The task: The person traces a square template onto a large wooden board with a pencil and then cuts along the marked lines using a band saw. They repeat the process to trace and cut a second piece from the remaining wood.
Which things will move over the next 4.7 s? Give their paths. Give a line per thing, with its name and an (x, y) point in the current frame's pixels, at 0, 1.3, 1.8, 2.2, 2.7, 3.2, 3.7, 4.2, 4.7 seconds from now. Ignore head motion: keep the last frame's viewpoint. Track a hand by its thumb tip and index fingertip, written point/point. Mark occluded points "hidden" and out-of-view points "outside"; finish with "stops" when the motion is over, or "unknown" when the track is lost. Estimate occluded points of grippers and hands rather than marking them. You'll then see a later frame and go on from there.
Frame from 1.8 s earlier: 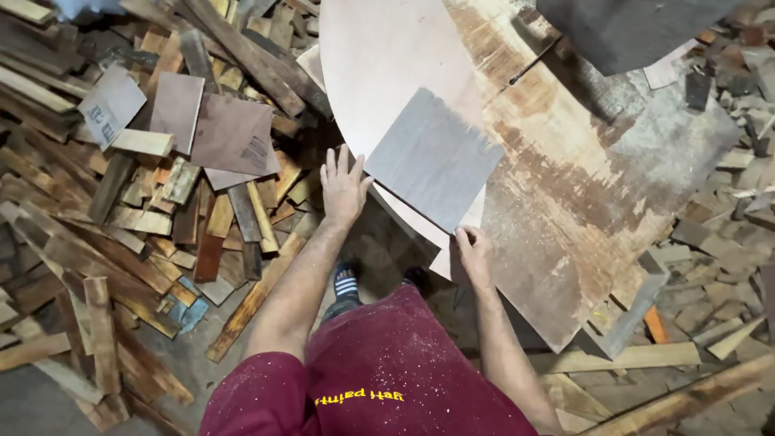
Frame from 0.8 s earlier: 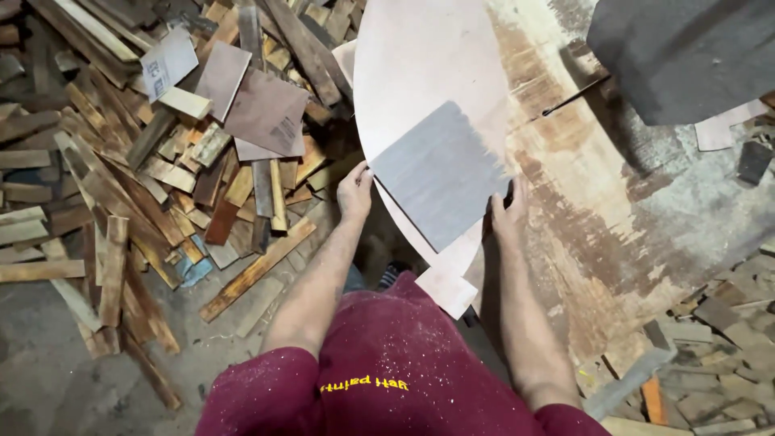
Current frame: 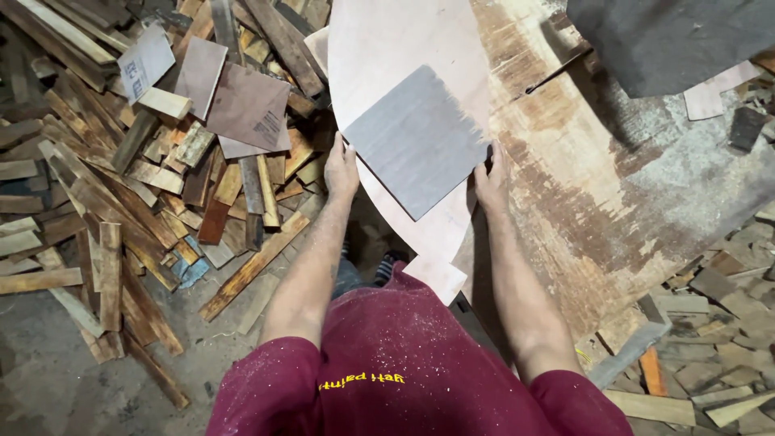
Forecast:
left hand: (351, 147)/(337, 131) (360, 147)/(349, 126) (360, 169)/(351, 147) (367, 195)/(360, 176) (365, 187)/(360, 172) (364, 188)/(361, 173) (362, 191)/(363, 174) stops
right hand: (482, 164)/(496, 139) (462, 197)/(478, 177) (467, 195)/(482, 175) (477, 195)/(486, 173) (473, 196)/(483, 173) (470, 201)/(482, 176) (471, 200)/(482, 177) (476, 200)/(486, 180) (480, 201)/(487, 179)

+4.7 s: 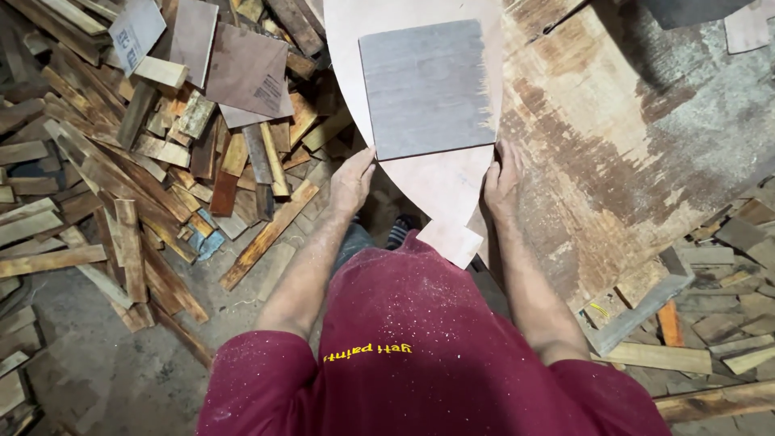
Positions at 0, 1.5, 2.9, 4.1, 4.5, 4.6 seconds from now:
gray square template: (429, 90) (453, 107) (462, 97) stops
teal pencil: hidden (599, 334) (525, 74) (551, 37) (551, 32) (555, 44)
left hand: (373, 167)/(373, 148) (463, 155)/(462, 86) (476, 149)/(475, 81) (478, 144)/(477, 80) stops
right hand: (497, 164)/(503, 141) (657, 370)/(663, 367) (536, 79)/(531, 83) (543, 30)/(543, 36) (546, 30)/(541, 39) (547, 38)/(545, 45)

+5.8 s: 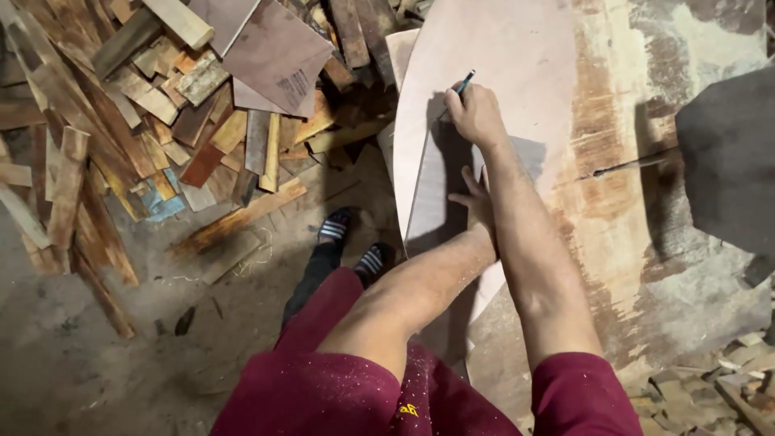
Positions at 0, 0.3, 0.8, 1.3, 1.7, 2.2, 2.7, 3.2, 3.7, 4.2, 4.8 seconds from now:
teal pencil: (460, 90) (548, 124) (538, 129) (557, 131) (455, 103) (445, 116) (436, 129) (434, 132) (434, 149) (449, 220) (465, 303)
left hand: (496, 229)/(499, 185) (485, 220)/(497, 187) (482, 228)/(495, 195) (489, 227)/(500, 192) (492, 239)/(498, 199) (490, 212)/(506, 181) (499, 206)/(515, 173) (493, 211)/(512, 175) (491, 219)/(511, 187) (495, 254)/(519, 197) (497, 252)/(520, 194)
right hand: (449, 89)/(450, 99) (535, 123)/(541, 129) (528, 136)/(532, 139) (551, 131)/(556, 137) (453, 97)/(441, 103) (467, 187)/(487, 166) (421, 135)/(431, 122) (429, 129)/(437, 120) (430, 150)/(441, 141) (405, 257)/(424, 247) (467, 300)/(466, 288)

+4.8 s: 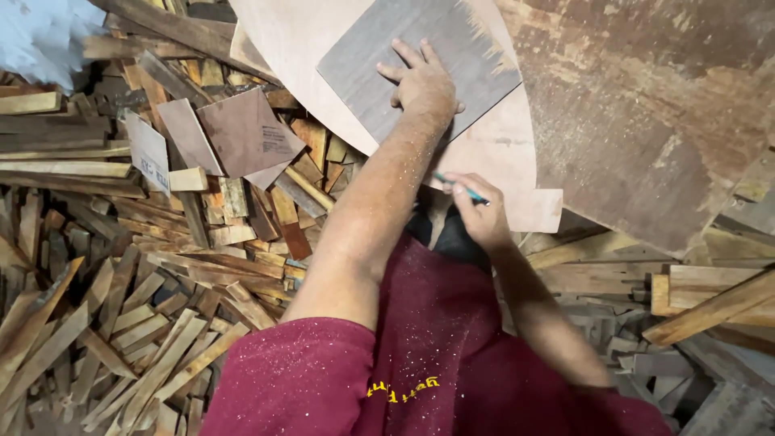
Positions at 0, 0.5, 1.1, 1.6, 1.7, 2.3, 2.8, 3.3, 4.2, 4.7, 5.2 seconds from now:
gray square template: (419, 71) (419, 71) (419, 71) (419, 71) (419, 71) (419, 71) (419, 71) (419, 71) (419, 71) (435, 78) (476, 113)
large leaf-shaped plywood board: (358, 12) (358, 12) (358, 12) (358, 12) (358, 12) (358, 12) (358, 12) (358, 12) (358, 12) (372, 7) (404, 55)
teal pencil: (461, 189) (421, 209) (426, 215) (431, 220) (432, 221) (442, 181) (536, 82) (581, 71) (546, 149) (529, 187) (618, 190)
left hand: (462, 108)/(420, 38) (462, 105)/(421, 30) (472, 109)/(430, 40) (474, 109)/(430, 41) (470, 111)/(429, 43) (463, 102)/(419, 29) (458, 105)/(418, 28) (458, 106)/(419, 33) (463, 102)/(423, 27) (402, 83)/(377, 6) (400, 150)/(385, 113)
right hand: (459, 185)/(449, 175) (417, 207)/(412, 194) (402, 196)/(400, 176) (413, 208)/(426, 184) (431, 225)/(434, 215) (433, 180)/(427, 170) (521, 78)/(523, 93) (571, 57)/(559, 61) (469, 147)/(461, 150) (475, 217)/(533, 173) (563, 222)/(609, 190)

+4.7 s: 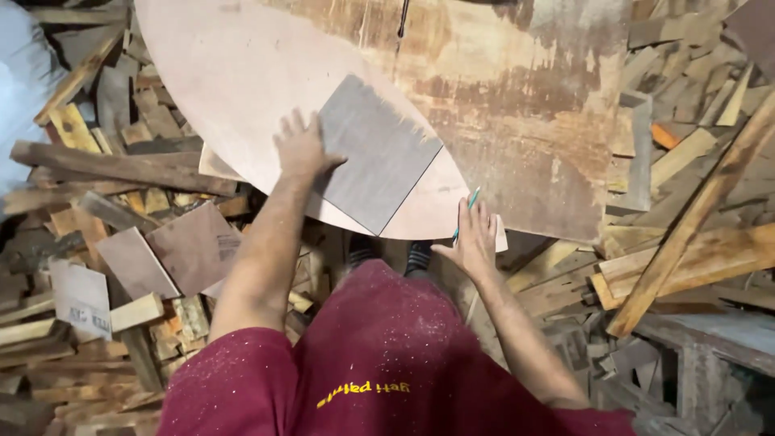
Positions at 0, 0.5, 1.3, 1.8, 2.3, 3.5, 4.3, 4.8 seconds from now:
gray square template: (371, 154) (419, 167) (473, 161) (379, 150) (385, 150) (370, 142) stops
large leaf-shaped plywood board: (308, 115) (346, 140) (445, 169) stops
teal pencil: (467, 211) (534, 195) (515, 181) (431, 164) (438, 210) (431, 208) stops
left hand: (345, 160)/(312, 111) (357, 208)/(338, 183) (420, 216)/(399, 185) (337, 217)/(318, 180) (331, 202)/(320, 169) (308, 198)/(307, 168) (309, 197)/(311, 168) (303, 201)/(305, 171)
right hand: (435, 248)/(466, 199) (505, 233)/(528, 197) (482, 208)/(509, 180) (407, 199)/(428, 164) (417, 231)/(432, 209) (411, 223)/(423, 207) stops

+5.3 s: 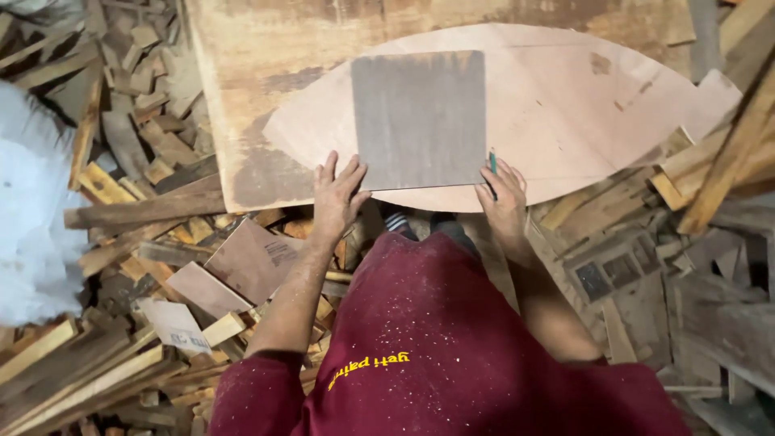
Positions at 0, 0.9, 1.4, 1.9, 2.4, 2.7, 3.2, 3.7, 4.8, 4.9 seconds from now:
gray square template: (421, 120) (416, 118) (418, 119) (422, 122) (423, 123) (424, 123) (426, 122) (425, 122) (402, 109) (402, 109)
teal pencil: (493, 168) (488, 164) (489, 166) (492, 172) (493, 171) (493, 170) (495, 170) (505, 175) (479, 60) (478, 58)
left hand: (369, 193)/(363, 165) (368, 191)/(361, 164) (367, 193)/(361, 166) (367, 200)/(365, 167) (366, 199)/(365, 169) (366, 198)/(365, 168) (368, 197)/(367, 168) (371, 195)/(370, 165) (433, 143)/(403, 84) (433, 143)/(403, 83)
right hand: (478, 186)/(485, 169) (475, 183)/(482, 166) (475, 184)/(482, 168) (478, 190)/(485, 173) (479, 190)/(485, 174) (479, 190)/(486, 173) (481, 189)/(489, 173) (489, 189)/(495, 170) (476, 57)/(475, 47) (476, 56)/(474, 45)

